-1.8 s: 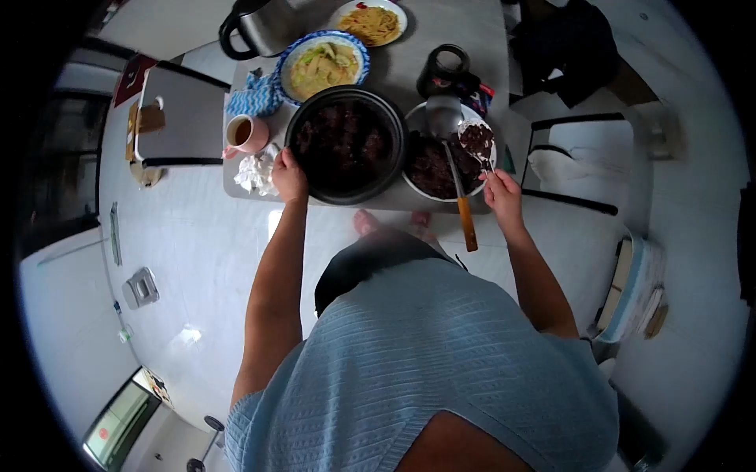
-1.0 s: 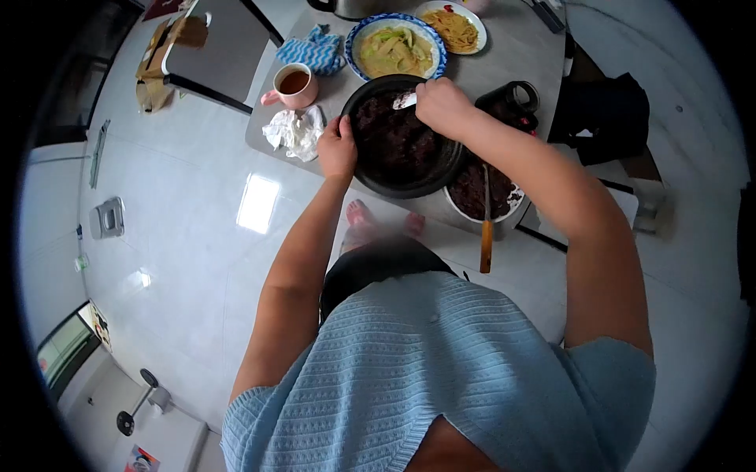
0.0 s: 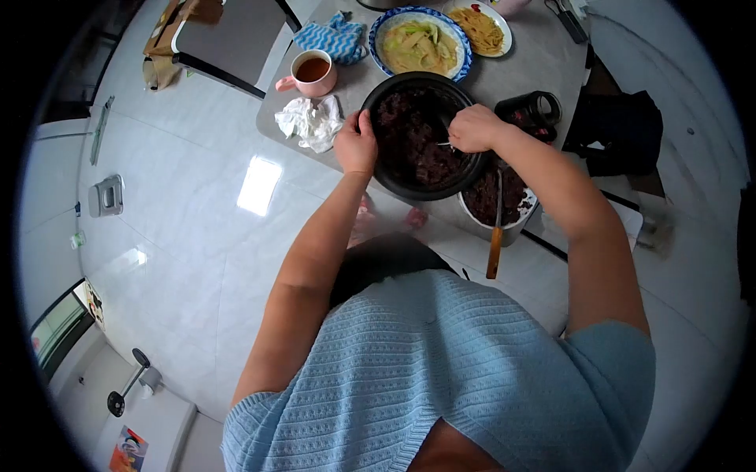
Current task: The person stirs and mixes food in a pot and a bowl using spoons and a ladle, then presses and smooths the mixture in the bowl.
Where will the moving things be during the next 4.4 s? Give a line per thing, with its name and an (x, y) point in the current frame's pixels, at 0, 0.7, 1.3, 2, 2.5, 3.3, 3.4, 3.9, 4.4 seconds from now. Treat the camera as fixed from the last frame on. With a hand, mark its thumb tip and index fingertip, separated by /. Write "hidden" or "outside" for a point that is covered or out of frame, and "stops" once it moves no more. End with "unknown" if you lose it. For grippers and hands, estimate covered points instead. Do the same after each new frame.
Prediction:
white plastic rice paddle: (443, 144) (452, 147) (498, 158) (542, 188) (542, 180) (417, 149) (410, 144) (411, 134) (452, 136)
right hand: (458, 139)/(466, 139) (466, 144)/(472, 147) (514, 160)/(515, 173) (546, 206)/(548, 203) (537, 204)/(541, 198) (437, 179)/(436, 164) (427, 172)/(428, 160) (425, 151)/(425, 150) (475, 157)/(476, 155)

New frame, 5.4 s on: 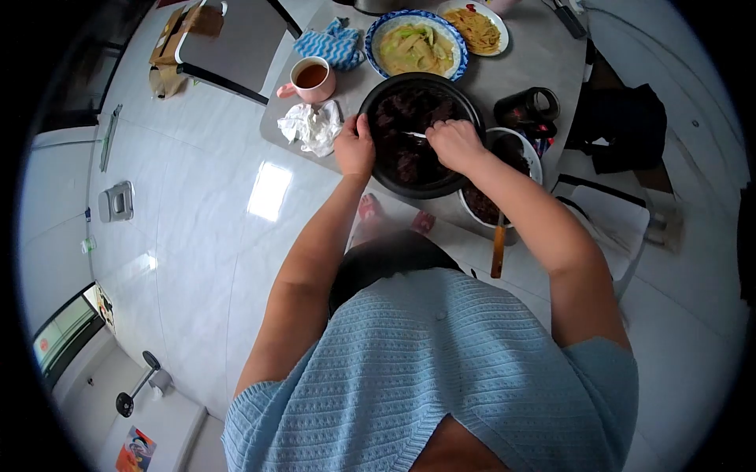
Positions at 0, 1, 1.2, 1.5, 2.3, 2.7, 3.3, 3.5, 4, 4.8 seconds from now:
white plastic rice paddle: (416, 135) (424, 153) (435, 151) (455, 139) (435, 171) (430, 159) (424, 169) (402, 166) (428, 142) (419, 168)
right hand: (439, 139)/(438, 137) (438, 151)/(445, 150) (445, 145)/(451, 145) (466, 131)/(474, 133) (449, 165)/(448, 157) (449, 163)/(459, 164) (447, 170)/(452, 167) (417, 173)/(420, 171) (441, 143)/(453, 145) (448, 185)/(447, 185)

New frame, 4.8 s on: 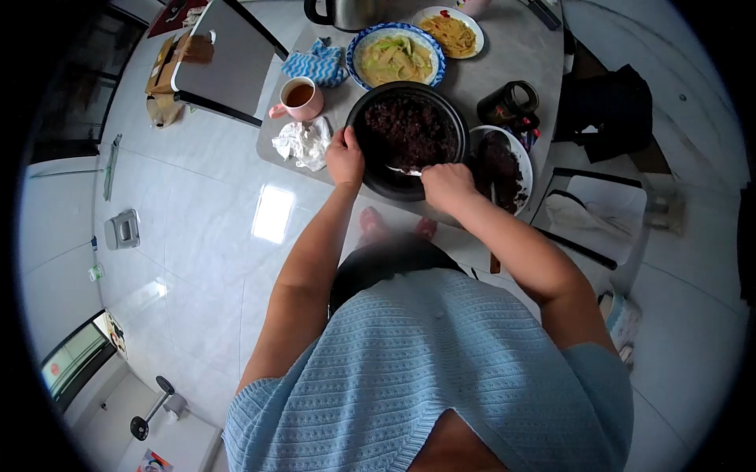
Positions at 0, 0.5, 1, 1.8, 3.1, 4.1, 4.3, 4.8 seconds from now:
white plastic rice paddle: (408, 172) (423, 160) (429, 132) (411, 112) (415, 167) stops
metal ladle with orange handle: (493, 196) (493, 196) (493, 196) (493, 196) (500, 206) (545, 230) (555, 229) (532, 215)
left hand: (349, 127)/(349, 129) (349, 127)/(350, 130) (350, 128)/(350, 131) (349, 127)/(351, 130) (344, 128)/(350, 132) (372, 302)/(372, 302) (372, 285)/(373, 285) (365, 290)/(369, 291)
right hand: (436, 185)/(435, 185) (439, 171)/(443, 163) (448, 166)/(448, 151) (436, 143)/(432, 129) (484, 221)/(500, 206) (542, 256)/(531, 239) (558, 254)/(547, 242) (545, 243)/(541, 221)

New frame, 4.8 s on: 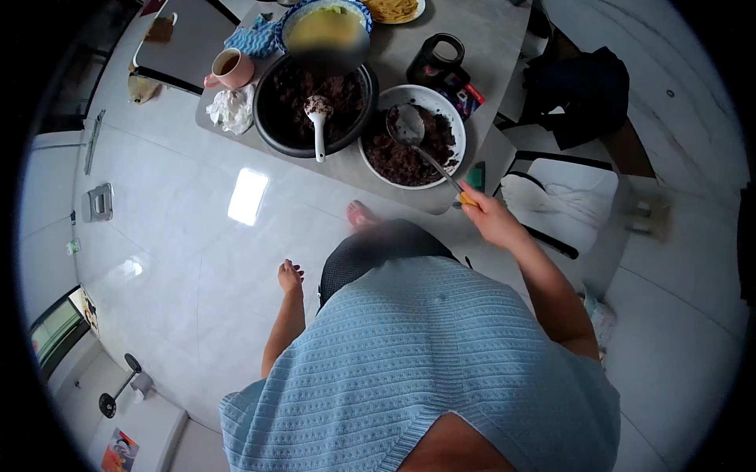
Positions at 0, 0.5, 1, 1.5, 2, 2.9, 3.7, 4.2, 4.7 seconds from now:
metal ladle with orange handle: (438, 168) (470, 166) (497, 160) (481, 157) (488, 151) (501, 115) (505, 113) (474, 98) (466, 91)
left hand: (287, 259)/(293, 261) (286, 249)/(292, 249) (348, 227)/(348, 225) (395, 270)/(392, 269) (395, 274)/(394, 274) (398, 274)/(396, 273) (394, 275)/(392, 274) stops
right hand: (464, 207)/(462, 183) (503, 188)/(482, 186) (533, 170)/(514, 169) (508, 173)/(494, 164) (517, 159)/(501, 155) (531, 112)/(514, 95) (515, 105)/(508, 106) (478, 86)/(471, 89) (466, 78)/(457, 80)

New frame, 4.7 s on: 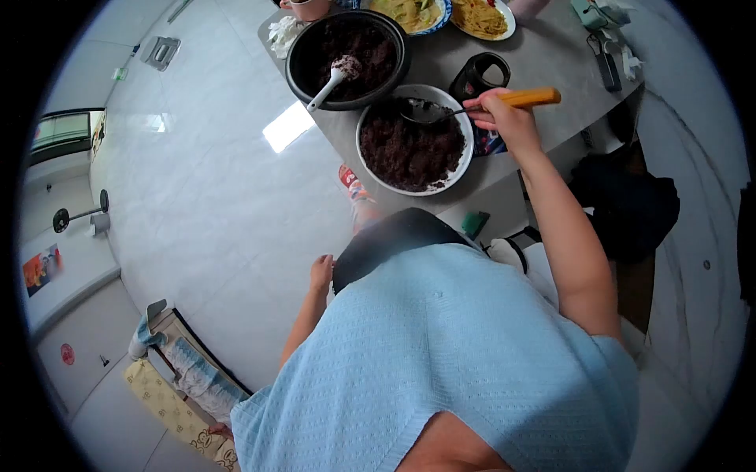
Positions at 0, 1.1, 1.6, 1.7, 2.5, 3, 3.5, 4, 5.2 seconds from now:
metal ladle with orange handle: (474, 109) (468, 133) (474, 140) (483, 135) (480, 130) (483, 137) (483, 137) (498, 138) (482, 157)
left hand: (330, 256)/(331, 256) (333, 261)/(334, 263) (332, 257)/(333, 258) (331, 258)/(333, 258) (327, 257)/(328, 257) (328, 255)/(327, 255) (328, 261)/(328, 262) (345, 299)/(345, 296) (347, 327)/(348, 322)
right hand: (483, 98)/(476, 98) (469, 122)/(464, 126) (481, 135)/(474, 140) (489, 129)/(482, 134) (500, 124)/(491, 123) (505, 132)/(496, 131) (499, 130)/(490, 128) (514, 130)/(504, 129) (484, 155)/(478, 158)

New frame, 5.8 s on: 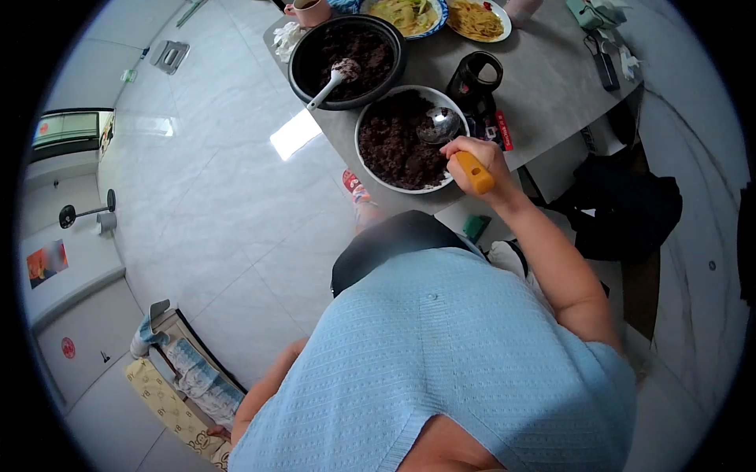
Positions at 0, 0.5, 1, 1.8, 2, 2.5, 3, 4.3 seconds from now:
metal ladle with orange handle: (457, 150) (463, 153) (465, 152) (455, 156) (458, 152) (447, 159) (450, 165) (446, 168)
left hand: (336, 337)/(340, 334) (344, 307)/(342, 296) (354, 276)/(344, 265) (377, 257)/(371, 251) (359, 271)/(354, 267) (351, 273)/(355, 278) (343, 296)/(348, 298) (346, 309)/(352, 303)
right hand: (453, 156)/(454, 154) (467, 163)/(464, 158) (472, 162)/(465, 156) (449, 178)/(455, 172) (453, 174)/(459, 168) (442, 186)/(450, 177) (448, 188)/(451, 179) (446, 203)/(445, 189)

